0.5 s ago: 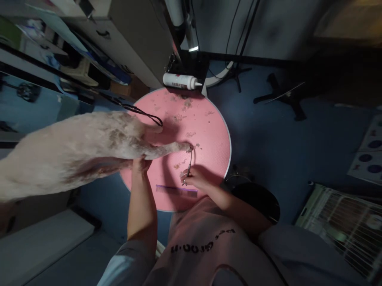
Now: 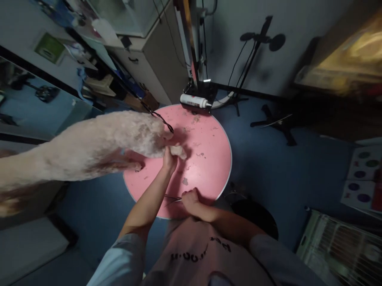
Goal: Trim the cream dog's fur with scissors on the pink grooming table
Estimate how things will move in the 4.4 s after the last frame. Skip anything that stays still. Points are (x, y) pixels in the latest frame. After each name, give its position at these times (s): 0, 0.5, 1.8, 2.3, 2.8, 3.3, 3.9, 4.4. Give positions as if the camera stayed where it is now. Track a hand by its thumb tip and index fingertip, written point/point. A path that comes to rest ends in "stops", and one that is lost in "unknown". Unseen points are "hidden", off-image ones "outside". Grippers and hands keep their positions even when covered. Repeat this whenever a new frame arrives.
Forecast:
cream dog: (98, 143) (97, 149) (92, 155) (89, 153) (87, 154) (84, 153) (83, 148) (101, 142)
metal grooming scissors: (175, 199) (212, 154) (185, 173) (182, 171) (183, 169) (182, 171) (176, 171) (202, 175)
purple grooming comb: (185, 175) (200, 150) hidden (178, 201) stops
left hand: (164, 143)/(178, 144) (155, 151)/(160, 156) (149, 162)/(147, 167) (149, 161)/(146, 165) (149, 159)/(146, 163) (134, 160)/(132, 169) (136, 160)/(134, 169) (163, 160)/(160, 159)
right hand: (184, 199)/(183, 199) (217, 153)/(213, 152) (197, 169)/(193, 172) (192, 166)/(189, 168) (193, 159)/(189, 159) (189, 172)/(184, 172) (181, 167)/(179, 168) (208, 174)/(207, 169)

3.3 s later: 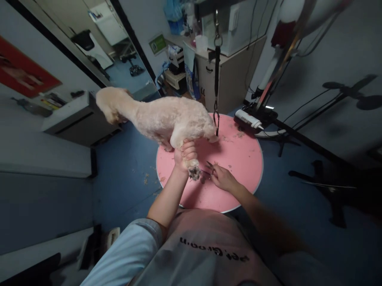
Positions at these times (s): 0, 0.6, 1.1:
metal grooming scissors: (208, 169) (206, 166) (220, 185)
left hand: (187, 139)/(185, 144) (188, 140)/(185, 145) (198, 153)/(194, 151)
right hand: (214, 174)/(210, 172) (211, 165)/(209, 166) (226, 187)/(226, 183)

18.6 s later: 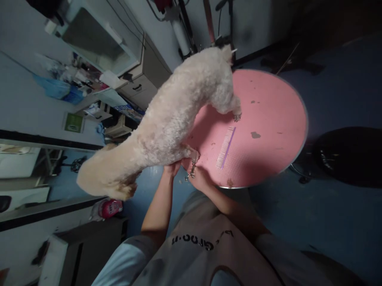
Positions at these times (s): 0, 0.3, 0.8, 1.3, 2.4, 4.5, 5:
cream dog: (176, 107) (177, 106) (176, 104) (175, 105) (176, 117) (171, 125) (172, 124)
metal grooming scissors: (193, 168) (186, 167) (186, 163) (187, 164) (198, 163) hidden hidden
left hand: (174, 149)/(181, 146) (171, 149)/(179, 147) (169, 149)/(174, 146) (169, 149)/(175, 145) (165, 150)/(172, 148) (164, 155)/(170, 153) (165, 156)/(171, 153)
right hand: (188, 175)/(187, 169) (184, 171)/(186, 163) (186, 168)/(186, 162) (188, 170)/(187, 164) (204, 169)/(194, 164) unknown

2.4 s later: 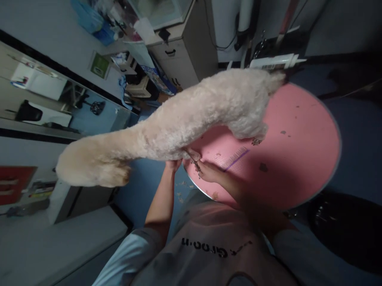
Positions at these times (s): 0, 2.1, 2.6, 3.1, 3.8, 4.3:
cream dog: (194, 115) (187, 120) (188, 120) (190, 118) stops
metal grooming scissors: (196, 165) hidden hidden (205, 166) (202, 170) (200, 173)
left hand: (171, 144)/(178, 145) (169, 147)/(175, 147) (169, 148)/(175, 147) (168, 147)/(176, 147) (168, 148)/(174, 147) (185, 158)/(180, 153)

